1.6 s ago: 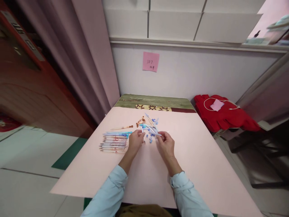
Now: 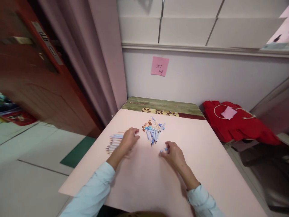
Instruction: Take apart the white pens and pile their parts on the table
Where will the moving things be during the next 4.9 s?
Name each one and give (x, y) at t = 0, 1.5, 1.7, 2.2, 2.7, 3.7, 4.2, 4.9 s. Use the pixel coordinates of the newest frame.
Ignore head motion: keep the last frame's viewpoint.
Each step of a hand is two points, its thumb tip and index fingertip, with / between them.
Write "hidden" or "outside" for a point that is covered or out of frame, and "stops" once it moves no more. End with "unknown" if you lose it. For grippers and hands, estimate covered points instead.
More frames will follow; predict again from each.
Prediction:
white pen with red markings: hidden (156, 141) (163, 141) (166, 138) (163, 141) (155, 147) (135, 143) (128, 144)
left hand: (138, 137)/(140, 133) (155, 133)/(155, 131) (160, 134)/(162, 133) (162, 135)/(165, 134) (160, 138)/(164, 138) (153, 139)/(152, 140) (138, 144)/(139, 142) (131, 130)/(133, 131)
right hand: (161, 151)/(164, 143) (159, 142)/(152, 145) (164, 143)/(157, 146) (168, 145)/(165, 150) (167, 150)/(167, 156) (157, 148)/(155, 156) (159, 147)/(155, 151) (160, 146)/(158, 150)

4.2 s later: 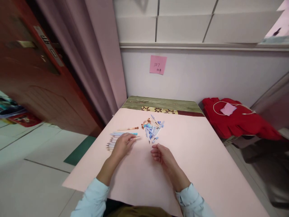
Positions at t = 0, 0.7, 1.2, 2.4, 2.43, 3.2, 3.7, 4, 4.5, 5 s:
white pen with red markings: (133, 139) (127, 140) (123, 141) stops
cream pen with brown topper: (128, 129) (131, 127) (157, 138) (154, 139) (155, 139) (156, 140) (154, 141) (155, 142) (152, 138) (155, 136)
left hand: (137, 140)/(137, 139) (131, 128)/(133, 128) (157, 131)/(155, 132) (156, 134)/(157, 138) (156, 134)/(157, 138) (158, 136)/(159, 140) (155, 135)/(155, 139) (155, 135)/(156, 139) (145, 129)/(147, 131) (149, 131)/(150, 133)
right hand: (157, 143)/(153, 147) (158, 142)/(156, 146) (162, 138)/(157, 143) (154, 144)/(154, 152) (154, 143)/(154, 152) (157, 142)/(157, 151) (156, 143)/(152, 149) (155, 143)/(153, 151) (156, 145)/(158, 150) (161, 143)/(159, 144)

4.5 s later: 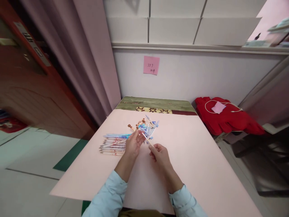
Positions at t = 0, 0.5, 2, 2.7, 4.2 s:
left hand: (139, 130)/(141, 132) (143, 131)/(144, 133) (145, 132)/(148, 137) (149, 136)/(150, 141) (149, 136)/(152, 140)
right hand: (150, 145)/(152, 151) (155, 143)/(154, 144) (155, 142)/(152, 143) (149, 146)/(146, 153) (150, 147)/(147, 153)

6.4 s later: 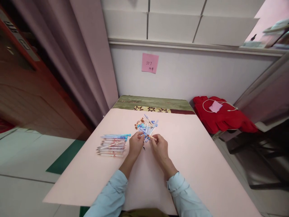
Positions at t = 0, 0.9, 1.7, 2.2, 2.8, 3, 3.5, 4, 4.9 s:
cream pen with brown topper: (149, 136) (151, 134) (149, 137) (148, 138) (146, 137) (137, 133) (138, 141) hidden hidden
left hand: (145, 136)/(144, 134) (148, 134)/(147, 135) (150, 136)/(148, 135) (149, 135)/(149, 136) (147, 133)/(148, 136) (141, 133)/(140, 134) (143, 145)/(138, 140) (142, 141)/(140, 137) (116, 137)/(120, 136)
right hand: (152, 138)/(152, 138) (156, 133)/(155, 133) (151, 137)/(150, 137) (151, 136)/(148, 146) (148, 137)/(147, 149) (160, 138)/(160, 141) (163, 142)/(163, 145) (150, 138)/(151, 135) (153, 136)/(153, 137)

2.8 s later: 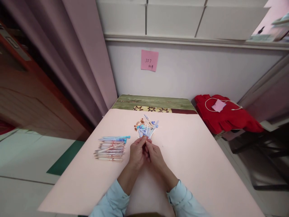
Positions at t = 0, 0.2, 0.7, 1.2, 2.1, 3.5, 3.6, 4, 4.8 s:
cream pen with brown topper: (146, 140) (136, 136) (137, 144) hidden hidden hidden hidden hidden hidden
pale blue pen with turquoise topper: (116, 137) (116, 137) (116, 137) (116, 137) (117, 139) (150, 142) (151, 142) (150, 142) (151, 145)
left hand: (146, 136)/(148, 139) (140, 136)/(139, 137) (143, 148)/(138, 143) (142, 143)/(140, 139) (115, 140)/(119, 139) (150, 136)/(153, 138) (151, 137)/(154, 139) (151, 136)/(152, 138) (152, 143)/(157, 144)
right hand: (148, 141)/(147, 153) (161, 140)/(161, 143) (163, 145)/(164, 147) (150, 140)/(152, 137) (153, 138)/(153, 139) (152, 147)/(150, 155) (153, 146)/(150, 155) stops

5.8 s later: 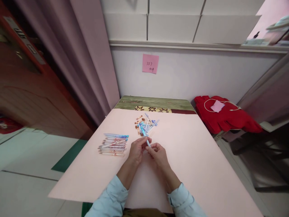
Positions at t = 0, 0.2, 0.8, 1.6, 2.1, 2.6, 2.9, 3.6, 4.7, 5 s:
pale blue pen with turquoise topper: (147, 140) (148, 141) (147, 138) (157, 132) (158, 133) (157, 132) (152, 133) (152, 136) (145, 143) (148, 142)
left hand: (148, 138)/(148, 138) (148, 137)/(149, 138) (138, 135)/(139, 136) (147, 144)/(146, 147) (154, 138)/(154, 145) (151, 140)/(154, 141) (150, 141)/(152, 147) (141, 135)/(143, 138) (143, 137)/(146, 143) (141, 134)/(142, 139)
right hand: (147, 146)/(149, 150) (151, 141)/(146, 150) (151, 143)/(150, 149) (152, 137)/(153, 139) (153, 135)/(153, 140) (153, 134)/(152, 141) (149, 134)/(150, 142) (149, 140)/(148, 146) (142, 147)/(139, 150) (145, 146)/(143, 153)

